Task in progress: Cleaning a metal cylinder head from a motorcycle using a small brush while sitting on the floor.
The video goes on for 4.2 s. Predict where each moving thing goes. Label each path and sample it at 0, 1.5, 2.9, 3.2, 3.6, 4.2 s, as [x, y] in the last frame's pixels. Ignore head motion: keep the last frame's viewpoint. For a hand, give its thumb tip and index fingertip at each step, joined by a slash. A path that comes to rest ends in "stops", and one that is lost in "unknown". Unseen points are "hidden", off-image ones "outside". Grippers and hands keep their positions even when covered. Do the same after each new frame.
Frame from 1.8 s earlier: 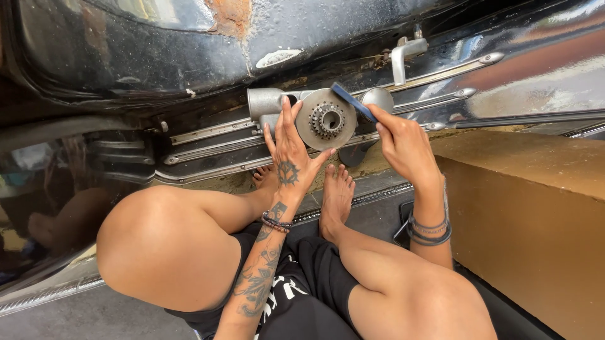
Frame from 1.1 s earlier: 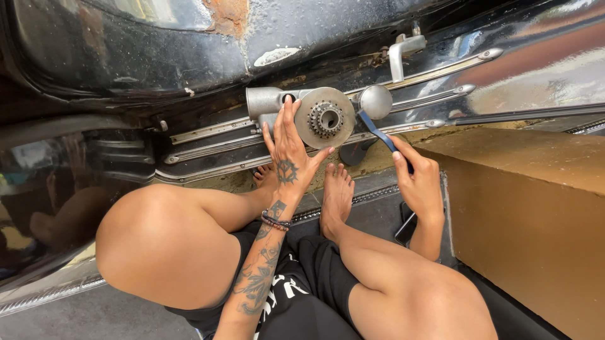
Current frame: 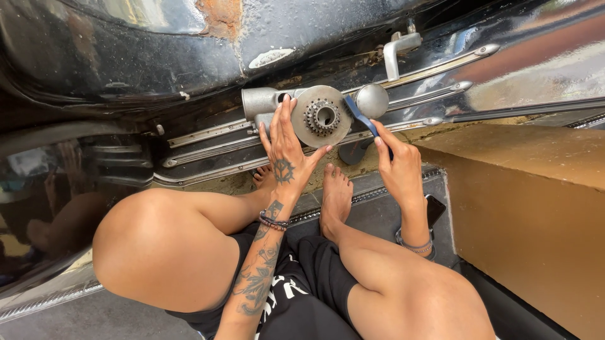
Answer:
small blue brush: [369, 124] [368, 129] [360, 123] [369, 139] [354, 121] [351, 119]
left hand: [335, 147]/[285, 97] [334, 150]/[291, 99] [339, 157]/[298, 106] [333, 159]/[296, 107] [334, 154]/[292, 103] [334, 152]/[291, 101]
right hand: [381, 140]/[371, 123] [380, 144]/[370, 128] [374, 140]/[370, 123] [387, 154]/[377, 141] [368, 136]/[358, 118] [362, 135]/[352, 114]

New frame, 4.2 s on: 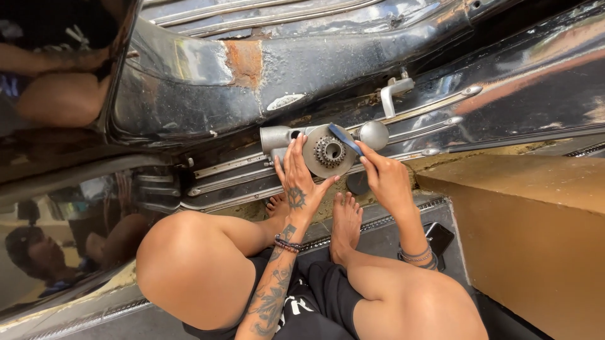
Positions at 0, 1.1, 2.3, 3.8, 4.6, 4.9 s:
small blue brush: [355, 148] [346, 181] [285, 165] [296, 160] [305, 165] [315, 168]
left hand: [341, 178]/[302, 134] [338, 174]/[303, 135] [284, 158]/[302, 167] [298, 151]/[308, 151] [308, 157]/[317, 156] [320, 163]/[327, 160]
right hand: [366, 162]/[356, 144] [362, 190]/[352, 181] [306, 240]/[294, 192] [357, 203]/[355, 188] [335, 191]/[338, 199] [351, 151]/[359, 144]

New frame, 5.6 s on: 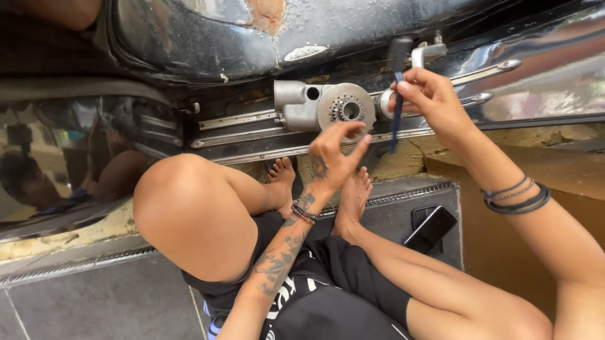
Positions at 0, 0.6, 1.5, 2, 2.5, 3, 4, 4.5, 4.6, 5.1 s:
small blue brush: [398, 94] [385, 95] [380, 99] [386, 95] [390, 93] [395, 102] [425, 107] [412, 108] [414, 112] [440, 113]
domed silver metal cylinder cap: [388, 104] [388, 104] [388, 104] [388, 104] [388, 104] [388, 104] [388, 104] [397, 101] [398, 104] [418, 111]
left hand: [370, 136]/[366, 126] [366, 114]/[350, 97] [370, 117]/[349, 100] [365, 115]/[348, 99] [368, 118]/[347, 100] [368, 117]/[347, 100] [367, 117]/[347, 94] [363, 118]/[347, 94] stops
right hand: [398, 83]/[395, 84] [380, 90]/[380, 96] [378, 97]/[377, 105] [385, 88]/[386, 97] [388, 92]/[389, 98] [394, 100]/[394, 105] [391, 118]/[408, 87] [387, 116]/[394, 78] [390, 120]/[394, 83] [403, 125]/[419, 92]

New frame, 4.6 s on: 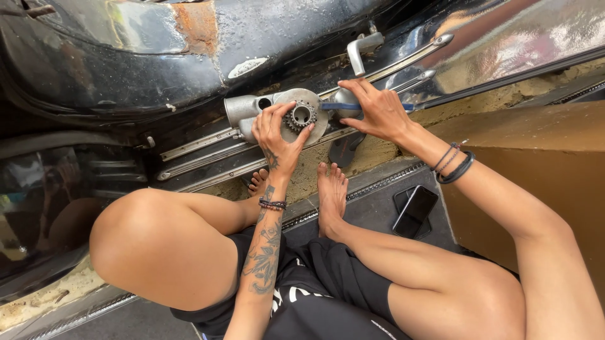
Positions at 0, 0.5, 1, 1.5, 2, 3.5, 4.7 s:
small blue brush: [366, 107] [384, 105] [341, 102] [326, 102] [322, 103] [349, 93] [349, 63]
domed silver metal cylinder cap: [347, 103] [358, 108] [312, 109] [302, 110] [300, 111] [302, 113] [293, 116]
right hand: [346, 119]/[341, 83] [354, 122]/[360, 89] [313, 123]/[313, 83] [301, 126]/[299, 87] [299, 128]/[297, 90] [327, 112]/[325, 109] [335, 89]/[331, 88]

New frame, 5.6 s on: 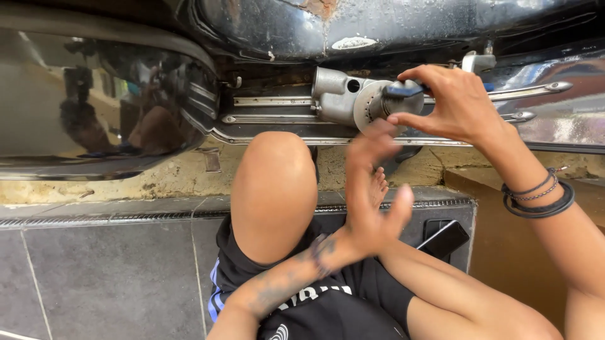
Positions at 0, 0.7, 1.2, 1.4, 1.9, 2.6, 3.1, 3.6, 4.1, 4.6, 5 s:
small blue brush: [421, 90] [424, 88] [423, 87] [423, 85] [438, 91] [461, 109] [455, 114] [478, 91] [459, 108] [482, 97] [478, 79]
left hand: [404, 187]/[397, 145] [374, 283]/[442, 236] [352, 121]/[352, 76] [392, 144]/[389, 63] [400, 128]/[401, 84] [398, 125]/[400, 85] [399, 123]/[399, 85] [396, 126]/[399, 84] [398, 120]/[399, 79] [395, 121]/[398, 79] [397, 127]/[404, 87]
right hand: [393, 118]/[405, 78] [404, 125]/[410, 82] [405, 124]/[409, 80] [403, 121]/[408, 76] [415, 122]/[419, 73] [425, 118]/[432, 111] [420, 118]/[421, 107] [435, 88]/[447, 85] [422, 110]/[427, 99] [449, 97]/[452, 92] [413, 103]/[440, 91]

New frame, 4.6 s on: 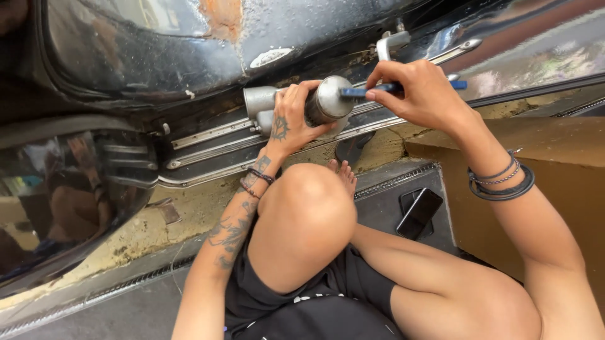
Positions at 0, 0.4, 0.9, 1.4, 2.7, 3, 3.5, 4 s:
small blue brush: [402, 89] [393, 72] [386, 62] [375, 65] [375, 75] [371, 88] [370, 86] [371, 91]
domed silver metal cylinder cap: [331, 99] [331, 105] [326, 106] [321, 108] stops
left hand: [335, 126]/[323, 86] [338, 131]/[332, 92] [332, 138]/[333, 93] [308, 143]/[327, 104] [298, 89]/[337, 101] [300, 89]/[342, 101] [304, 88]/[341, 98] [298, 88]/[342, 101]
right hand: [372, 95]/[374, 90] [341, 109]/[362, 92] [339, 104]/[359, 87] [330, 110]/[350, 94] [322, 124]/[341, 104] [323, 141]/[340, 119] [342, 110]/[361, 97] [326, 143]/[342, 121]

